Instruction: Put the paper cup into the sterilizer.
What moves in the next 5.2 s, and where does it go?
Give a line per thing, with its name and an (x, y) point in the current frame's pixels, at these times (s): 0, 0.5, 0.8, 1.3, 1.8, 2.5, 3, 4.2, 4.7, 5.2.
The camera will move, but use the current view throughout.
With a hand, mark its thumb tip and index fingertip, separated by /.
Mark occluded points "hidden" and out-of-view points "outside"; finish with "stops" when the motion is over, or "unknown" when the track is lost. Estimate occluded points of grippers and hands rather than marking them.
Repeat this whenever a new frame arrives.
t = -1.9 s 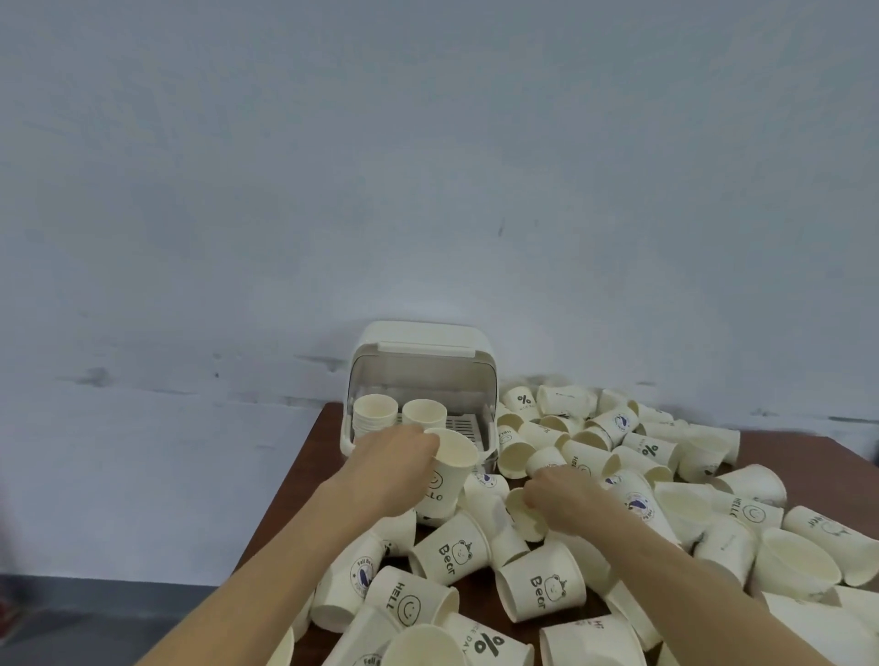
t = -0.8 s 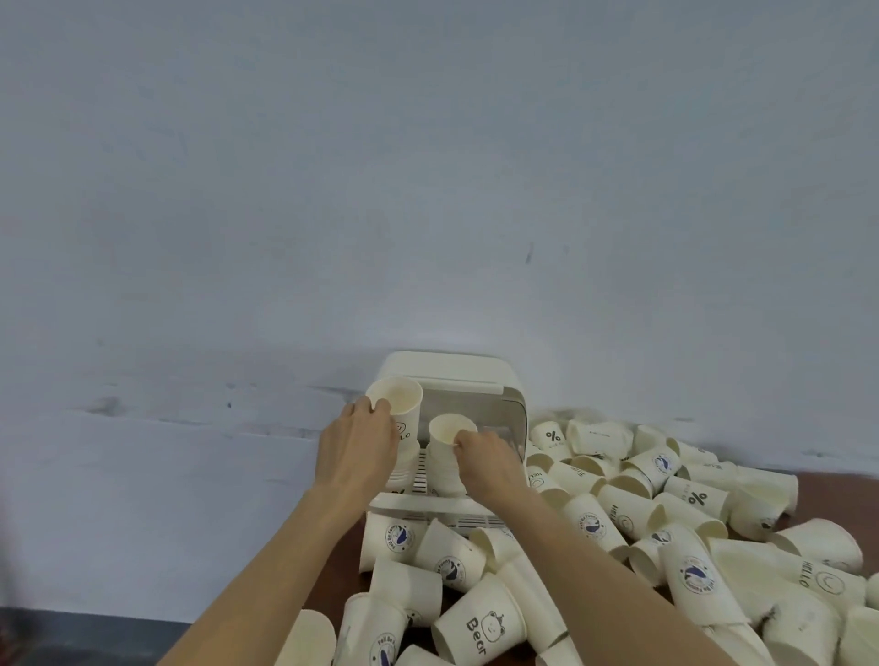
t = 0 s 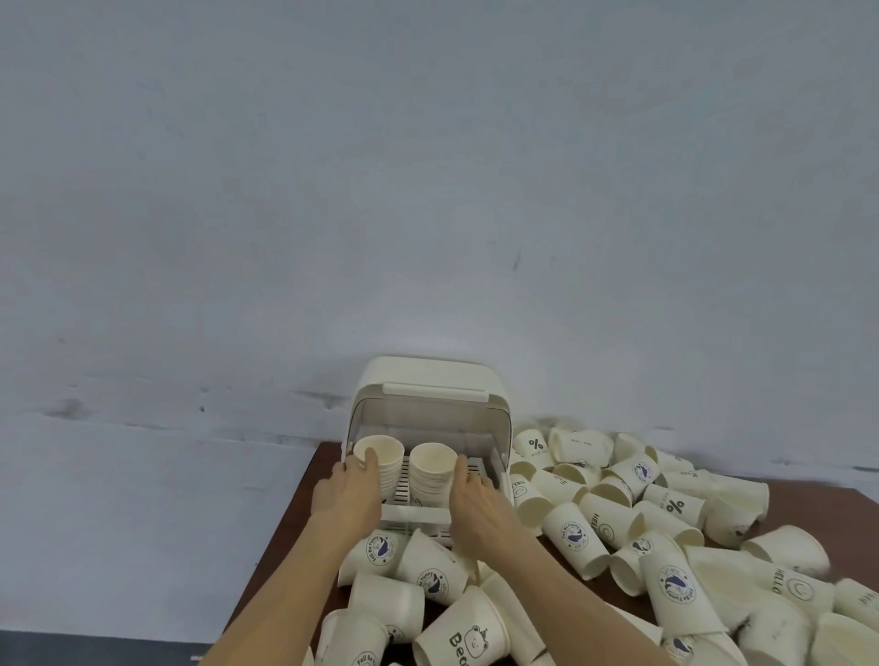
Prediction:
paper cup with blue logo: (721, 579) (721, 579) (721, 579) (730, 585) (740, 590) (716, 580) (703, 487) (388, 423) (380, 415) (377, 435)
white paper cup: (845, 643) (845, 643) (845, 643) (845, 643) (801, 635) (806, 583) (797, 532) (443, 422) (435, 459) (434, 460)
left hand: (365, 495)/(365, 446) (425, 516)/(411, 494) (507, 527)/(491, 503) (688, 561)/(667, 535) (767, 610)/(743, 580) (722, 593)/(717, 586) (708, 514)/(725, 519) (365, 456)/(377, 457) (360, 452)/(370, 448) (356, 476)/(376, 462)
right hand: (466, 506)/(462, 455) (495, 534)/(493, 516) (575, 523)/(569, 510) (736, 552)/(722, 539) outside/(869, 656) outside/(863, 603) (860, 571)/(838, 567) (475, 439)/(463, 432) (459, 486)/(449, 469) (426, 520)/(446, 454)

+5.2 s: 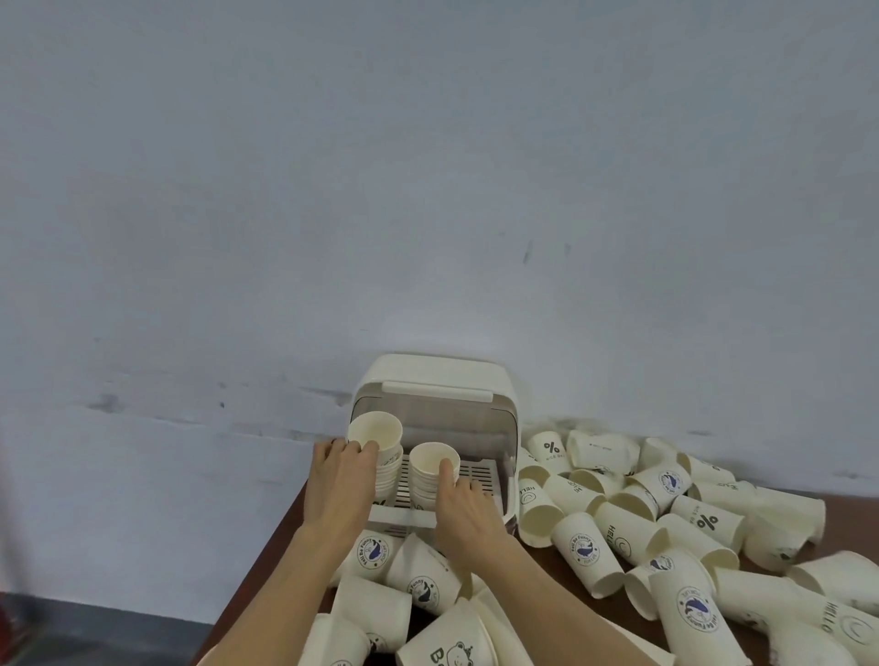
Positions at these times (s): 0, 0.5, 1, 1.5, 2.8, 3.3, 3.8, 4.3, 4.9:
paper cup with blue logo: (376, 434) (382, 450) (373, 454) (373, 454) (373, 454) (373, 454) (373, 454) (373, 454) hidden
paper cup with blue logo: (603, 452) (603, 452) (603, 452) (603, 452) (603, 442) (614, 440) (609, 447) (522, 452) (393, 411)
white paper cup: (773, 540) (773, 540) (773, 540) (773, 540) (770, 523) (780, 501) (741, 473) (604, 450) (456, 426)
left hand: (348, 477)/(369, 463) (370, 477)/(377, 458) (433, 479)/(433, 451) (559, 518)/(557, 491) (624, 468)/(635, 449) (602, 462)/(611, 455) (586, 446)/(593, 442) (496, 440)/(510, 433) (363, 429)/(376, 424)
right hand: (421, 525)/(445, 456) (458, 516)/(458, 451) (530, 523)/(520, 471) (677, 549)/(665, 497) (777, 534)/(773, 534) (805, 523)/(789, 517) (773, 487)/(761, 487) (636, 462)/(624, 466) (481, 441)/(470, 442)

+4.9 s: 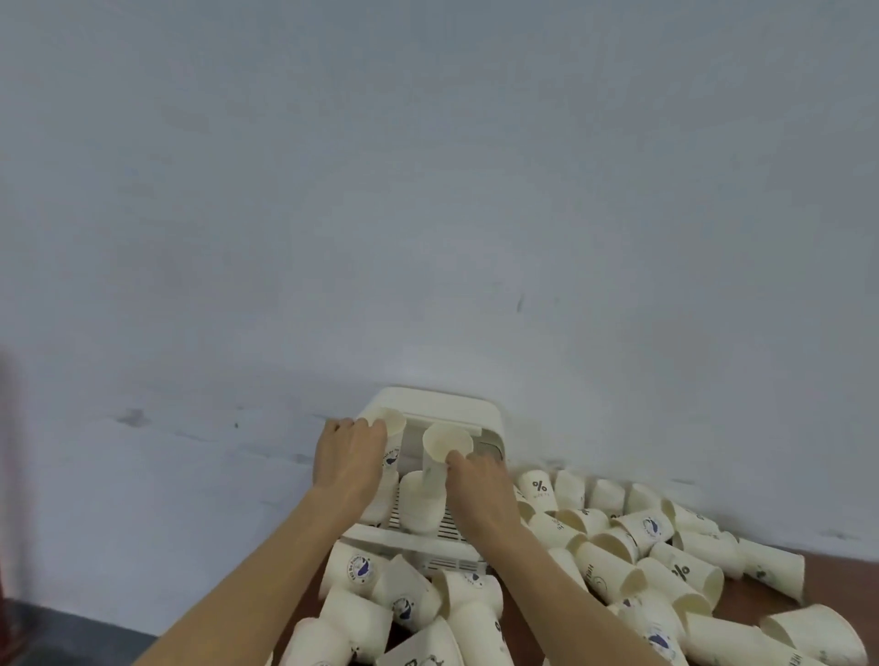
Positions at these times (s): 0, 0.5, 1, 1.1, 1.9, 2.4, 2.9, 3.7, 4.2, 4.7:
paper cup with blue logo: (387, 437) (374, 443) (376, 465) (376, 472) stops
white paper cup: (442, 453) (420, 492) stops
left hand: (359, 451)/(372, 447) (352, 452)/(362, 442) (345, 485)/(361, 472) (344, 494)/(362, 478) (312, 551)/(324, 535) outside/(388, 619) outside outside (573, 619)/(568, 618) (530, 565)/(536, 546)
right hand: (463, 469)/(454, 469) (436, 513)/(430, 502) (410, 540)/(422, 502) (406, 543)/(424, 493) (437, 584)/(424, 540) (487, 654)/(469, 606) outside outside (650, 627)/(631, 602) (652, 577)/(639, 557)

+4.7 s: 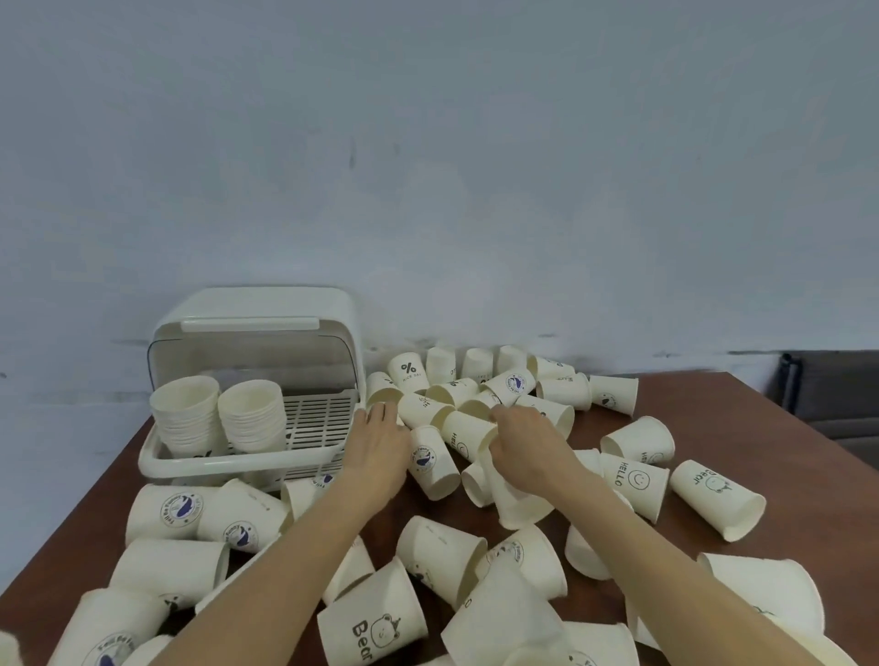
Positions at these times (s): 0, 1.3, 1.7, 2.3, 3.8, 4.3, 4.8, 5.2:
white paper cup: (383, 415) (405, 399) (400, 397) (371, 385) (183, 360) (190, 390) stops
paper cup with blue logo: (512, 492) (470, 466) (448, 441) (401, 437) (253, 396) stops
left hand: (390, 450)/(398, 430) (369, 417)/(375, 410) (365, 415)/(375, 411) (344, 403)/(347, 399) (141, 385)/(161, 373) (176, 421)/(181, 392) (315, 456)/(317, 439) (391, 461)/(386, 462)
right hand: (504, 434)/(494, 417) (486, 447)/(474, 430) (477, 424)/(478, 423) (443, 414)/(431, 434) (267, 413)/(260, 402) (265, 442)/(257, 375) (428, 445)/(418, 437) (531, 465)/(528, 466)

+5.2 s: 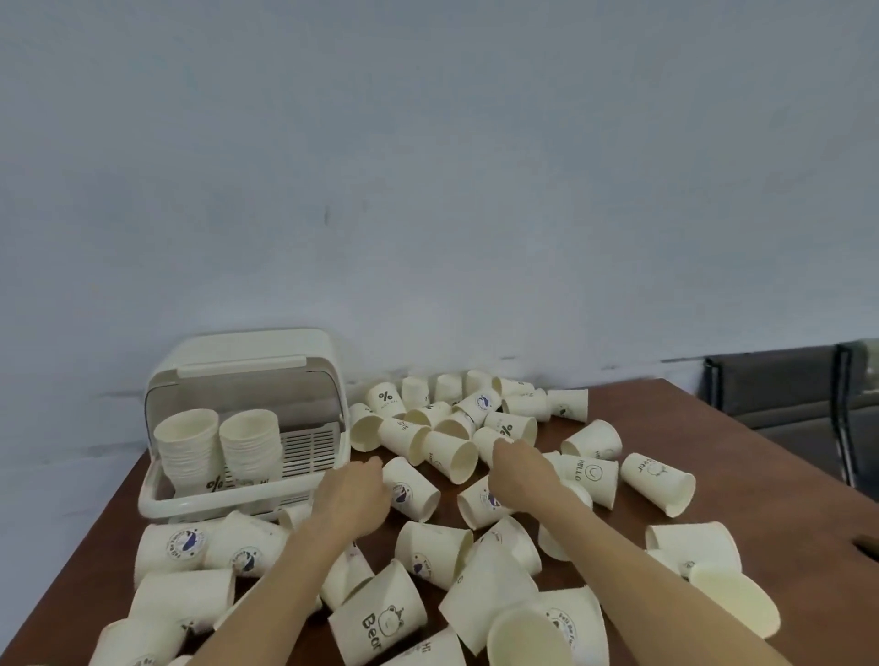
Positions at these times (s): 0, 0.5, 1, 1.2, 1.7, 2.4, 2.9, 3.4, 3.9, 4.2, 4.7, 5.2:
paper cup with blue logo: (409, 489) (416, 489) (429, 486) (425, 477) (378, 439) (218, 375) (193, 415) (196, 432) stops
paper cup with blue logo: (482, 503) (485, 501) (478, 490) (471, 479) (420, 441) (309, 410) (271, 390) (239, 402) (247, 423) stops
left hand: (382, 476)/(377, 478) (415, 482)/(388, 461) (402, 474)/(405, 474) (406, 449)/(406, 456) (360, 414)/(355, 424) (193, 374)/(190, 383) (166, 418)/(171, 433) (150, 455)/(172, 440) (182, 455)/(190, 438) (235, 460)/(238, 439) (328, 463)/(332, 446) (415, 475)/(421, 456)
right hand: (503, 466)/(500, 467) (508, 482)/(509, 479) (494, 469)/(495, 473) (489, 460)/(486, 456) (443, 429)/(435, 431) (327, 402)/(328, 407) (288, 388)/(289, 392) (270, 403)/(258, 399) (260, 449)/(259, 431) (290, 454)/(286, 434) (402, 450)/(396, 435) (484, 458)/(484, 442)

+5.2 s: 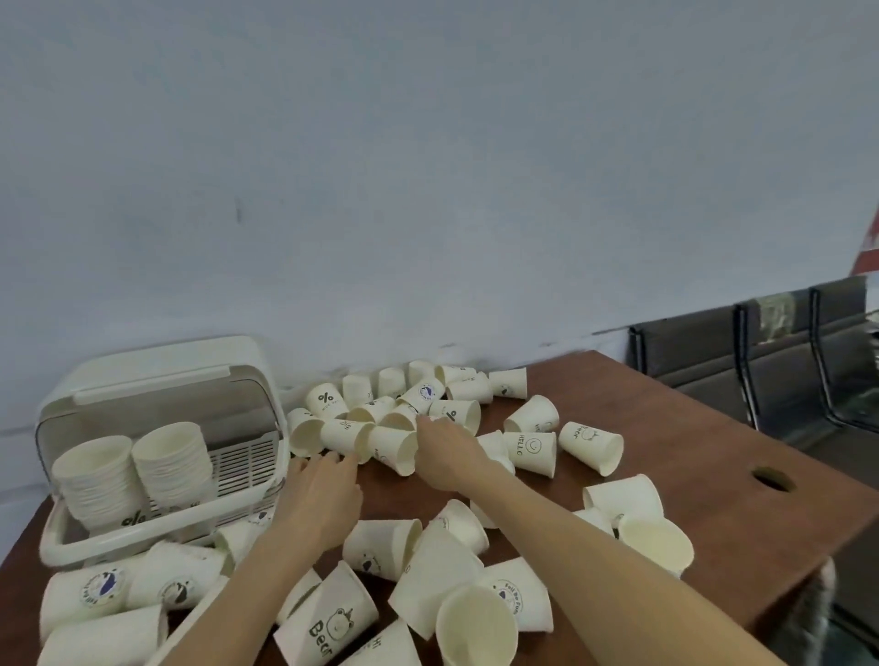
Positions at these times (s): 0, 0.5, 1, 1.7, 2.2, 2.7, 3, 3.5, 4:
white paper cup: (434, 578) (434, 578) (434, 578) (425, 540) (395, 479) (284, 450) (158, 441) (39, 422) (76, 436)
paper cup with blue logo: (492, 479) (492, 479) (492, 479) (477, 490) (465, 473) (351, 412) (219, 402) (156, 443) (159, 445)
left hand: (356, 474)/(362, 454) (448, 468)/(447, 451) (445, 477)/(465, 478) (421, 499)/(424, 501) (383, 446)/(389, 454) (259, 423)/(274, 427) (123, 424)/(145, 433) (9, 431)/(25, 438) (36, 450)/(74, 447)
right hand: (425, 447)/(424, 431) (538, 442)/(535, 431) (532, 462)/(527, 450) (494, 470)/(497, 458) (478, 453)/(477, 459) (375, 394)/(366, 403) (240, 389)/(232, 393) (195, 444)/(184, 453) (195, 464)/(181, 466)

